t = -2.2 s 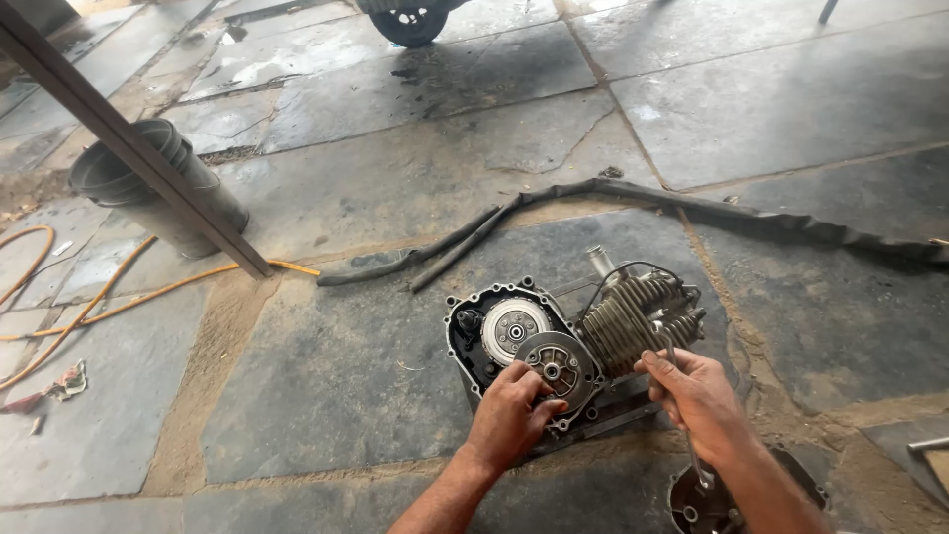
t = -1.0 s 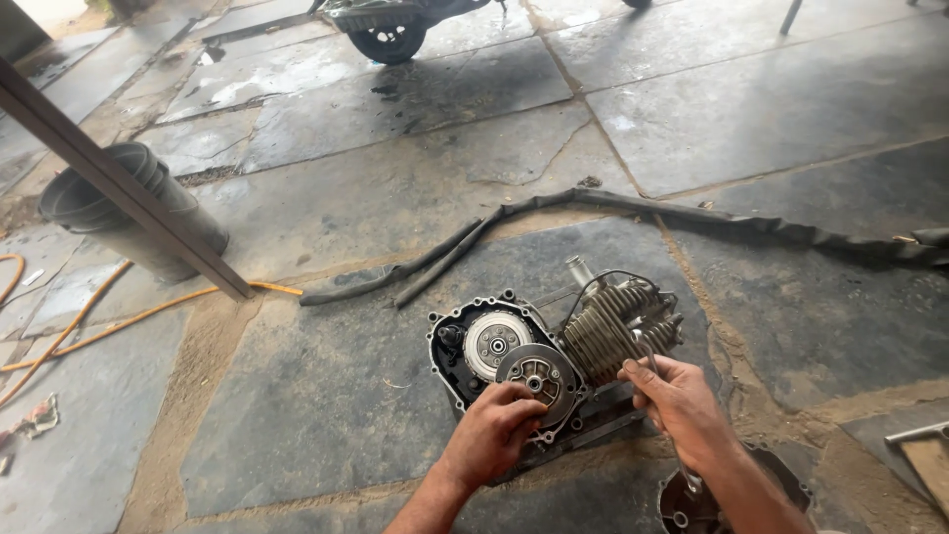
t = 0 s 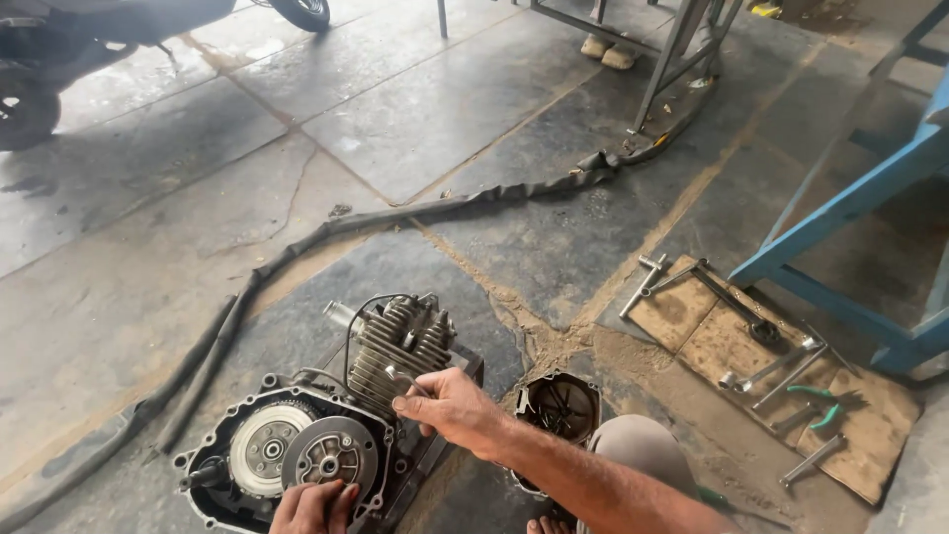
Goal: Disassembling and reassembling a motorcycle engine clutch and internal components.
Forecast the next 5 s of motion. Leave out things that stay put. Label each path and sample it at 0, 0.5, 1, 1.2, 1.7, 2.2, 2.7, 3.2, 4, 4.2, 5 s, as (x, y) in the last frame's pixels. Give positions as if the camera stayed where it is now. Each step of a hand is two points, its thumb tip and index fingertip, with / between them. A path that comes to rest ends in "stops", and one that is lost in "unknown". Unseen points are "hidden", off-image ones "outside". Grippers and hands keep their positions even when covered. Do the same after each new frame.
steel ring spanner: (421, 392) (427, 398) (448, 416) (449, 414) (452, 409) (391, 493) (376, 514) (404, 513) (394, 489) (399, 479) (378, 482)
left hand: (351, 488)/(335, 485) (337, 505)/(327, 495) (337, 510)/(322, 498) (337, 510)/(323, 497) (332, 514)/(322, 500) (335, 512)/(325, 498) (341, 520)/(327, 495) (337, 520)/(330, 504) (340, 510)/(331, 499) (343, 508)/(337, 497) (336, 513)/(350, 497)
right hand: (395, 404)/(407, 418) (402, 407)/(405, 415) (411, 400)/(413, 414) (416, 398)/(415, 412) (416, 394)/(415, 409) (376, 510)/(350, 491) outside/(342, 486) (365, 510)/(346, 497) (360, 509)/(346, 493) (364, 500)/(349, 489) (353, 503)/(353, 504)

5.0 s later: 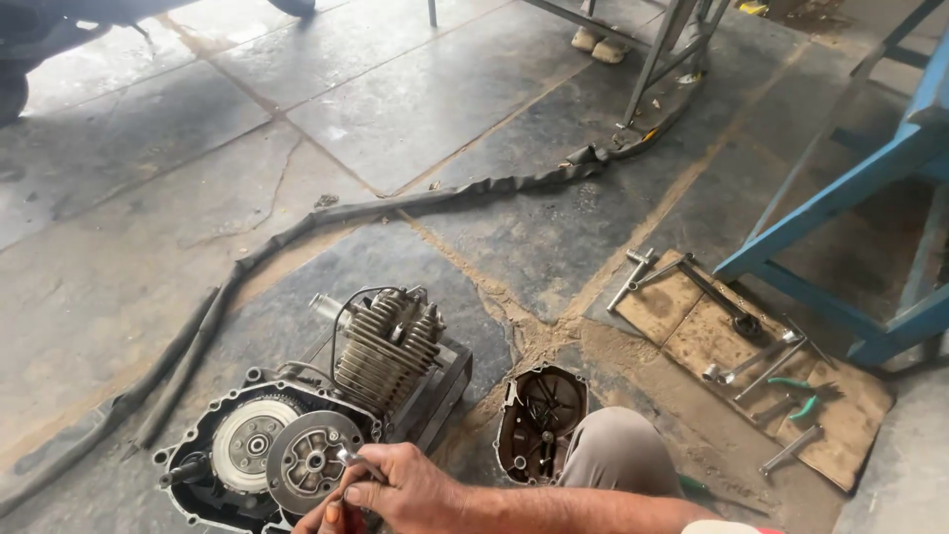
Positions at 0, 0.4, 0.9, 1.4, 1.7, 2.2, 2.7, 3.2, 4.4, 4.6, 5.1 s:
steel ring spanner: (374, 473) (392, 456) (397, 489) (397, 486) (403, 470) (407, 469) (407, 476) (407, 475) (501, 405) (524, 429) (530, 417)
left hand: (330, 502)/(343, 486) (349, 493)/(368, 489) (345, 506)/(346, 498) (352, 505)/(347, 499) (358, 504)/(352, 505) (353, 506)/(349, 503) (356, 504)/(353, 501) (354, 508)/(352, 496) (406, 496)/(400, 475) (414, 510)/(406, 489) (405, 516)/(383, 510)
right hand: (349, 495)/(348, 495) (356, 486)/(351, 485) (364, 482)/(353, 476) (364, 474)/(356, 476) (372, 460)/(360, 440) (371, 467)/(362, 455) (371, 475)/(365, 472) (372, 480)/(363, 474) (491, 431)/(492, 426) (532, 443)/(526, 439) (533, 432)/(532, 426)

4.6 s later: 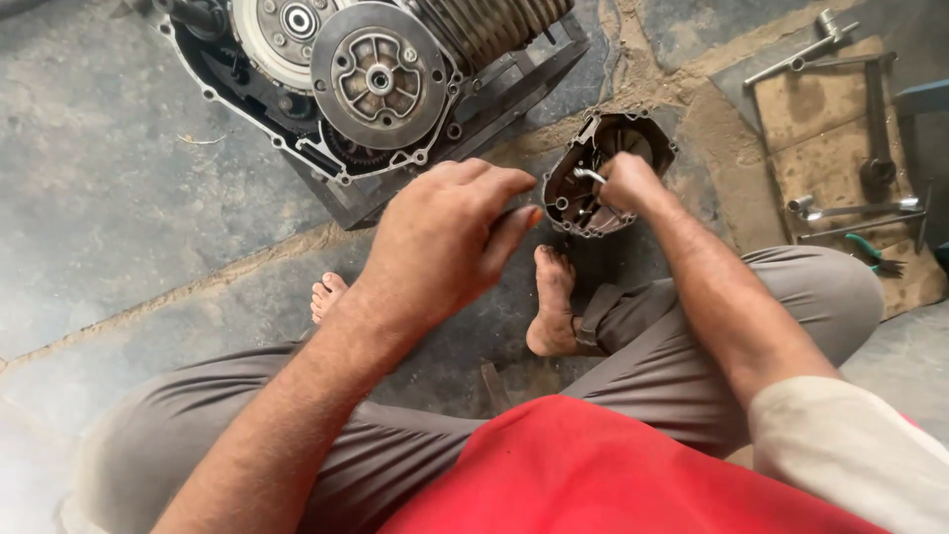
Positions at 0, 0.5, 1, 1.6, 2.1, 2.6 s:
steel ring spanner: (601, 179) (607, 170) (750, 34) (563, 6) (507, 62) (510, 53)
left hand: (530, 217)/(525, 187) (509, 219)/(483, 201) (388, 101)/(369, 79) (419, 81)/(399, 73) (434, 78)/(407, 74) (439, 79)/(414, 68)
right hand: (603, 197)/(597, 190) (603, 187)/(604, 180) (705, 42)/(705, 46) (516, 20)/(512, 17) (491, 68)/(485, 72) (493, 59)/(484, 62)

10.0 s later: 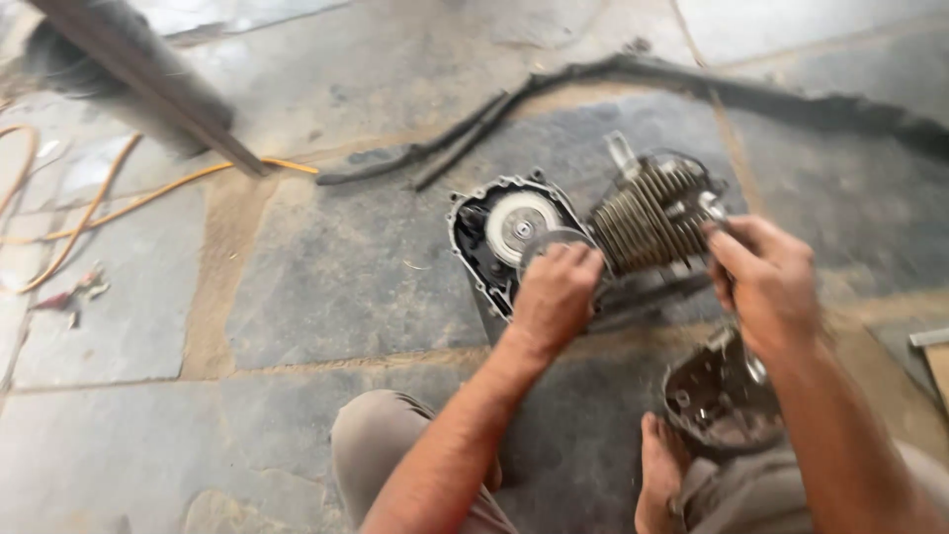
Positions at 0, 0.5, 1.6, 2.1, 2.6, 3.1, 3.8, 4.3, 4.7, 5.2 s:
steel ring spanner: (735, 288) (729, 284) (707, 290) (711, 297) (708, 298) (704, 298) (692, 295) (687, 299) (685, 296) (668, 305)
left hand: (587, 276)/(595, 258) (593, 268)/(593, 262) (603, 283)/(583, 276) (603, 285)/(601, 273) (600, 283)/(584, 275) (591, 288)/(583, 278) (610, 276)/(587, 267) (612, 276)/(586, 268) (590, 281)/(582, 277) (593, 275)/(577, 270)
right hand: (715, 238)/(705, 231) (715, 235)/(700, 230) (688, 237)/(674, 231) (691, 243)/(677, 240) (689, 245)/(673, 237) (686, 247)/(671, 241) (670, 246)/(658, 243) (660, 246)/(649, 243) (661, 246)/(651, 242) (642, 259)/(631, 257)

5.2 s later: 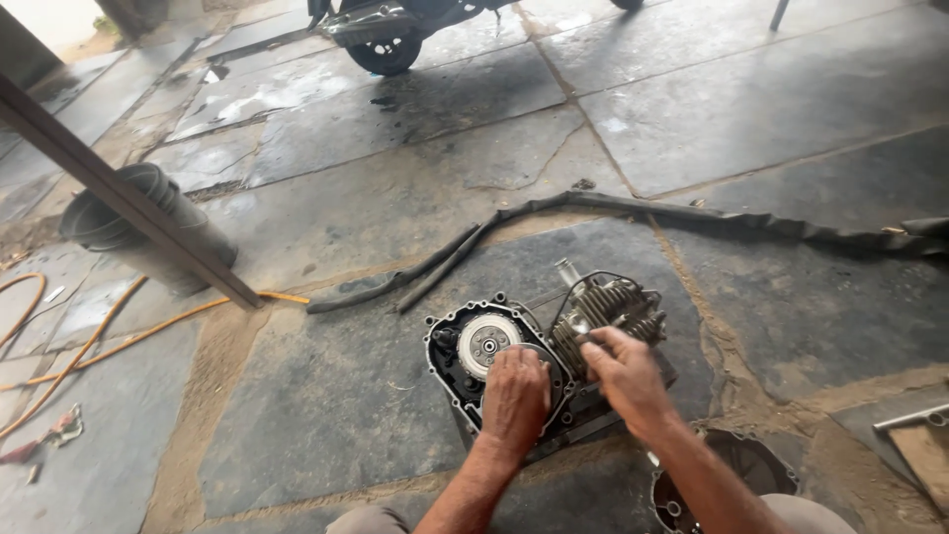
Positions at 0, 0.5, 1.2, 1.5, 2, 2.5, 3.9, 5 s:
steel ring spanner: (615, 389) (596, 399) (609, 409) (578, 374) (755, 381) (721, 520) (633, 406) (630, 379)
left hand: (547, 366)/(533, 363) (564, 359)/(550, 344) (570, 382)/(570, 362) (565, 384)/(554, 362) (542, 408)/(530, 373) (537, 411)/(522, 393) (484, 381)/(451, 351) (505, 377)/(495, 369)
right hand: (586, 349)/(578, 348) (573, 352)/(560, 351) (574, 371)/(564, 366) (574, 392)/(567, 381) (729, 393)/(726, 383) outside/(716, 524) (612, 375)/(606, 374) (600, 347)/(597, 347)

